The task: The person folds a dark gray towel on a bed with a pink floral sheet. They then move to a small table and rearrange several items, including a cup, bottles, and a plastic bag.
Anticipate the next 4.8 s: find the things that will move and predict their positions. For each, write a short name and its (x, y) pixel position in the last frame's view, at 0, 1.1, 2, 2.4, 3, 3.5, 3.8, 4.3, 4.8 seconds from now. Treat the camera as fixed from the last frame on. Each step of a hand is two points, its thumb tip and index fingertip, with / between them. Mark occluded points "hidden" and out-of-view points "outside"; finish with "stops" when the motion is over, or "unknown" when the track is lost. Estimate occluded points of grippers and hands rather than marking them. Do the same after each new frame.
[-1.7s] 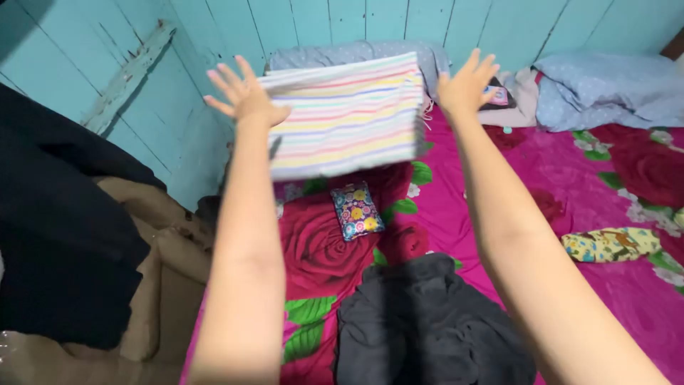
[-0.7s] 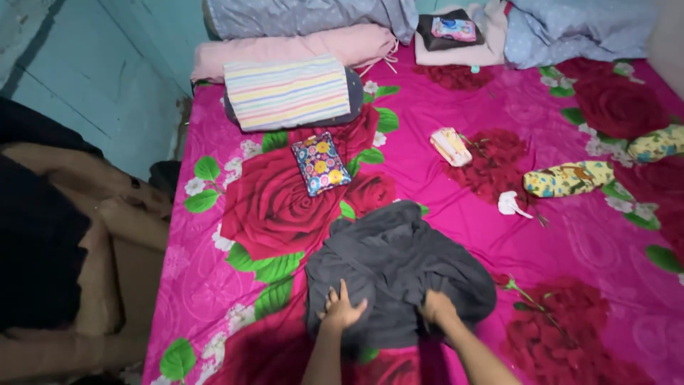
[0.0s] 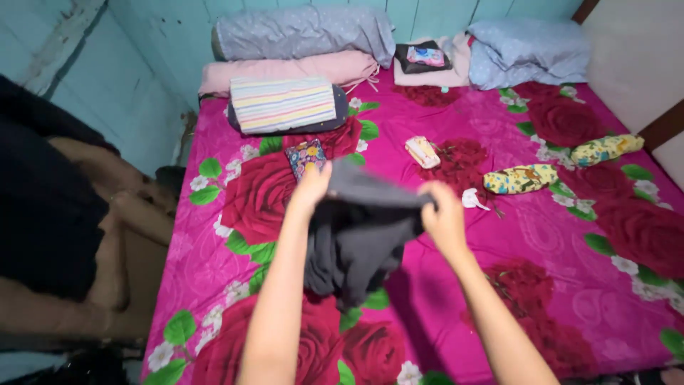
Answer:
dark gray towel: (358, 235) (366, 274) (375, 275) (371, 363) (367, 340) outside (427, 295) outside (354, 345)
left hand: (329, 162)/(320, 166) (314, 286)/(308, 266) (307, 208)/(302, 214) (378, 141)/(357, 125) (331, 151)/(332, 145) (358, 223)/(348, 202) (262, 266)/(255, 264) (322, 197)/(325, 184) (267, 204)/(264, 194)
right hand: (430, 201)/(424, 190) (450, 78)/(457, 58) (432, 117)/(426, 102) (363, 153)/(367, 126) (386, 200)/(387, 137) (395, 103)/(418, 80) (538, 54)/(538, 57) (332, 221)/(331, 191) (377, 255)/(368, 228)

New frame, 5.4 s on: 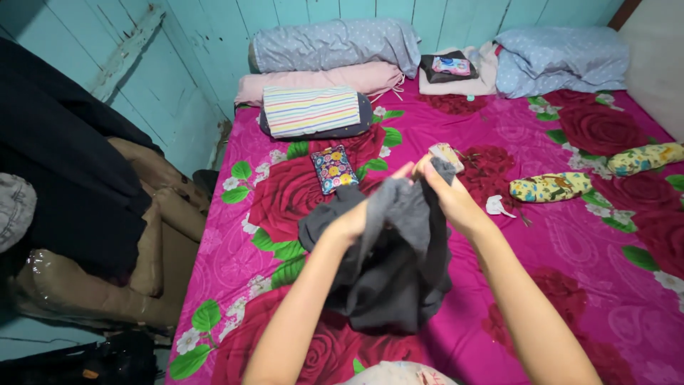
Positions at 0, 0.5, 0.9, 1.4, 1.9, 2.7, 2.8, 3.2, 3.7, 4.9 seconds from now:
dark gray towel: (390, 257) (393, 268) (386, 274) (390, 266) (392, 264) (427, 231) (415, 228) (383, 245) (388, 304) (408, 301)
left hand: (398, 184)/(414, 165) (368, 201)/(381, 184) (365, 189)/(364, 175) (378, 190)/(387, 178) (383, 207)/(380, 175) (253, 232)/(260, 228) (242, 204)/(254, 193) (285, 267)/(292, 258) (318, 355)/(315, 353) (364, 280)/(361, 290)
right hand: (427, 169)/(418, 178) (421, 162)/(433, 177) (379, 224)/(375, 221) (384, 191)/(381, 169) (382, 157)/(378, 146) (573, 91)/(581, 80) (558, 106)/(552, 106) (479, 268)/(481, 255) (470, 367)/(472, 367) (478, 256)/(473, 265)

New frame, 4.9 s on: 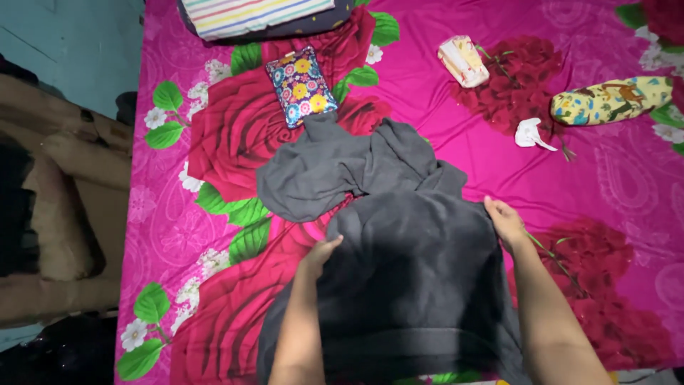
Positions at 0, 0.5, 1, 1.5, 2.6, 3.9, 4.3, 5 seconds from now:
dark gray towel: (395, 257) (398, 255) (389, 157) (391, 252) (390, 268) (396, 257) (418, 216) (349, 141)
left hand: (341, 236)/(339, 243) (351, 260)/(355, 270) (101, 127)/(162, 96) (279, 295)/(293, 287) (309, 282)/(278, 258) (356, 269)/(354, 256) (204, 159)/(218, 158) outside
right hand: (487, 199)/(478, 208) (470, 224)/(483, 221) (681, 27)/(658, 24) (584, 261)/(556, 253) (436, 275)/(437, 269) (471, 226)/(468, 226) outside/(654, 64) outside

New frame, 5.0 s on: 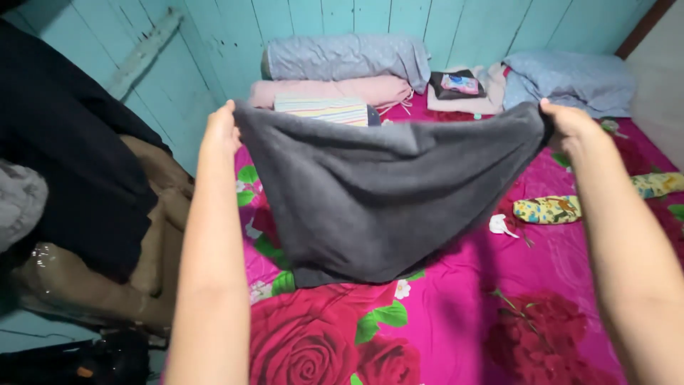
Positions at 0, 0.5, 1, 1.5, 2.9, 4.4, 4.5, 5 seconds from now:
dark gray towel: (374, 192) (374, 191) (371, 160) (383, 144) (387, 131) (372, 316) stops
left hand: (230, 96)/(244, 102) (271, 137)/(268, 149) (176, 79)/(192, 77) (219, 34)/(203, 47) outside outside (285, 371)/(269, 374) (305, 302)/(293, 293)
right hand: (537, 98)/(525, 106) (519, 81)/(512, 76) (579, 40)/(557, 47) outside outside outside/(494, 383) (479, 378)/(481, 373) (450, 309)/(459, 299)

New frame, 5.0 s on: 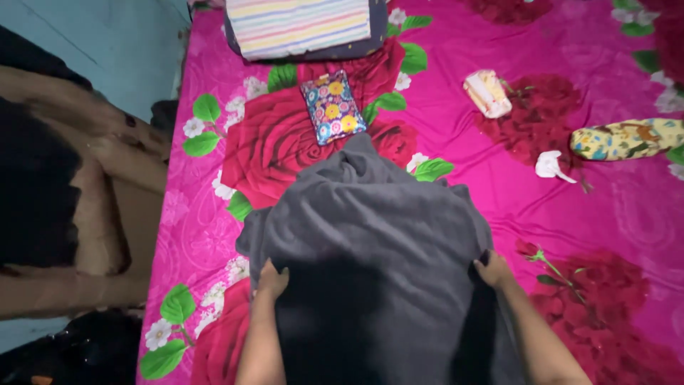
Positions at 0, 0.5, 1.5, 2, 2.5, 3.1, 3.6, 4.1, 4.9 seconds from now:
dark gray towel: (374, 273) (375, 262) (376, 276) (363, 251) outside (367, 233) (364, 219) (344, 66) (365, 135)
left hand: (289, 266)/(273, 253) (278, 255)/(261, 253) (275, 275)/(266, 285) (60, 96)/(81, 120) unknown
right hand: (472, 260)/(484, 247) (460, 250)/(465, 237) (494, 281)/(496, 270) (673, 56)/(652, 47) outside (569, 269)/(553, 246) (543, 193)/(543, 192) outside outside

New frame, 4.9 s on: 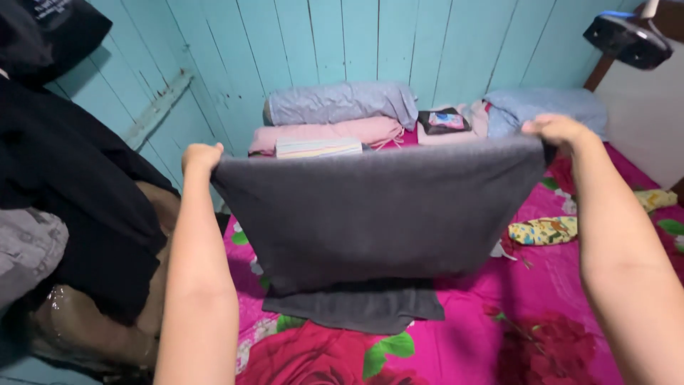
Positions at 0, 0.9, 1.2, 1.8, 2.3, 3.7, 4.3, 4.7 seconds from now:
dark gray towel: (369, 230) (375, 297) (359, 218) (373, 294) (370, 319) (368, 304) (355, 184) (351, 195)
left hand: (218, 142)/(208, 152) (252, 245)/(240, 246) (184, 142)/(175, 141) (277, 364)/(258, 373) outside (272, 357)/(277, 366) (237, 126)/(223, 105) (215, 93)/(215, 99)
right hand: (525, 125)/(530, 125) (493, 205)/(497, 200) (542, 101)/(541, 92) (510, 349)/(513, 335) (476, 366)/(485, 355) (484, 367)/(492, 368) (484, 107)/(481, 96) (492, 76)/(484, 78)

